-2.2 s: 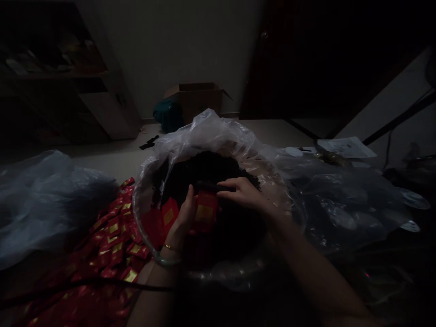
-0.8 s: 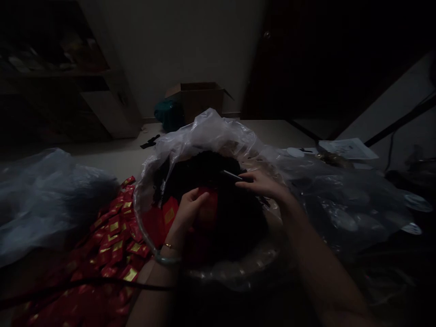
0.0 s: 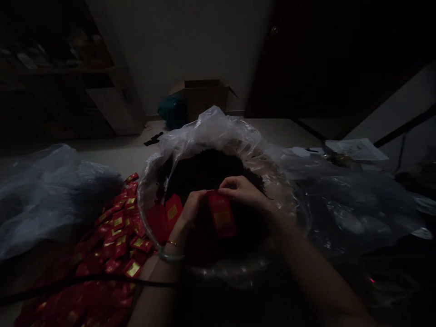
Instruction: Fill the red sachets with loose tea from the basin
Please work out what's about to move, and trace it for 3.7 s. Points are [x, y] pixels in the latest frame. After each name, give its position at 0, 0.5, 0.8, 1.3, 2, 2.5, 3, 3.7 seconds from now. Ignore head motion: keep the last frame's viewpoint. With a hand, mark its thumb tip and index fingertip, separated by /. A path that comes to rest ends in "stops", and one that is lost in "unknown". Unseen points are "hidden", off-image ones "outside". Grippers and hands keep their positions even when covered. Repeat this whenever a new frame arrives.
red sachet with gold label: [221, 214] [113, 198] hidden hidden hidden hidden hidden hidden
red sachet with gold label: [172, 211] [176, 210] [177, 210] [179, 210] [180, 207] [198, 200] [209, 206] [206, 208]
left hand: [206, 188]/[214, 196] [187, 195]/[186, 192] [178, 200]/[178, 202] [176, 205]/[176, 192] [184, 204]/[177, 192] [205, 202]/[204, 198] [212, 193]/[214, 189] [208, 194]/[209, 199]
right hand: [219, 190]/[220, 194] [203, 203]/[194, 181] [214, 197]/[208, 191] [214, 209]/[208, 205] [211, 210]/[205, 205] [202, 198]/[199, 183] [211, 188]/[208, 186] [211, 201]/[208, 202]

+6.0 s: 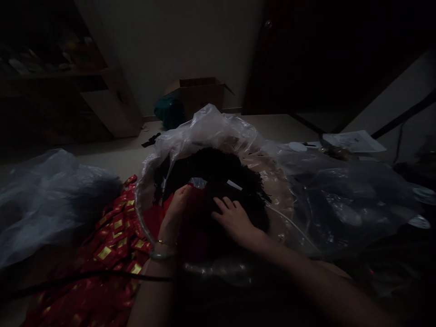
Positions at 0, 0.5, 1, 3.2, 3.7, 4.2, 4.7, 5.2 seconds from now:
right hand: [222, 221]/[212, 215] [214, 215]/[202, 202] [217, 199]/[210, 193] [209, 186]/[201, 171] [207, 184]/[205, 186] [205, 191]/[203, 193] [206, 190]/[213, 197] [203, 189]/[205, 194]

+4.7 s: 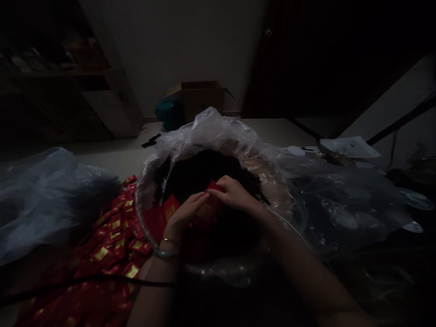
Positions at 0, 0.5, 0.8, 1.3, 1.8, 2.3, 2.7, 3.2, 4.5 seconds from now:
left hand: [212, 194]/[215, 197] [203, 185]/[209, 192] [202, 185]/[210, 192] [201, 183]/[209, 188] [206, 187]/[208, 186] [203, 186]/[205, 184] [203, 185]/[206, 184] [208, 189]/[207, 186] [210, 194]/[213, 190]
right hand: [207, 191]/[214, 199] [204, 191]/[206, 196] [206, 189]/[207, 195] [202, 193]/[204, 183] [207, 186]/[211, 186] [205, 188]/[212, 185] [207, 187]/[212, 188] [209, 187]/[214, 182] [204, 189]/[203, 188]

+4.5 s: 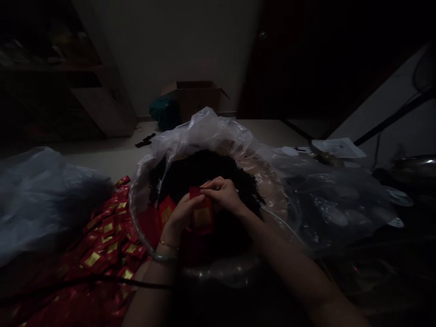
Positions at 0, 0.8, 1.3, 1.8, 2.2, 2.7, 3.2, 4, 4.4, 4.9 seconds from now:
black handheld heat sealer: hidden [246, 176] [219, 188] [216, 189] [212, 190] [211, 186] [211, 186] [212, 189] stops
left hand: [207, 195]/[210, 191] [209, 193]/[213, 191] [212, 199]/[215, 200] [217, 208]/[217, 203] [217, 206]/[217, 200] [185, 180]/[213, 196] [185, 181]/[212, 196] unknown
right hand: [201, 190]/[200, 189] [237, 184]/[233, 177] [218, 195]/[215, 189] [219, 193]/[215, 192] [215, 196]/[212, 195] [214, 191]/[211, 192] [213, 191]/[211, 191] [214, 194]/[211, 191] [210, 196]/[210, 198] [210, 193]/[210, 195]

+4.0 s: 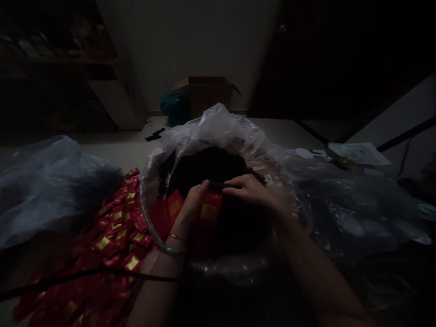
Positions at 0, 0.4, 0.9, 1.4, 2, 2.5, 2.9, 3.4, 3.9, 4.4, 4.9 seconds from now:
red sachet with gold label: [208, 211] [208, 213] [209, 212] [209, 205] [221, 204] [228, 188] [113, 199] hidden hidden hidden hidden
red sachet with gold label: [174, 206] [174, 206] [174, 206] [174, 206] [174, 206] [178, 206] [181, 206] [191, 200] [205, 204] [204, 201] [211, 194]
black handheld heat sealer: [222, 186] [221, 190] [220, 187] hidden hidden [249, 193] stops

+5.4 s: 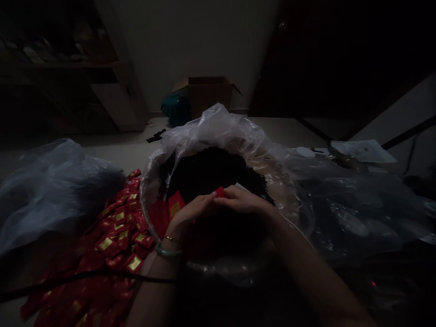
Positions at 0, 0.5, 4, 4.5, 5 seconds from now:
red sachet with gold label: [216, 197] hidden hidden [190, 194] [198, 193]
left hand: [218, 195]/[218, 206] [218, 199]/[224, 197] unknown
right hand: [213, 202]/[213, 210] [208, 207]/[208, 217] [206, 212]/[195, 193] [213, 204]/[203, 199] [203, 170]/[198, 160]

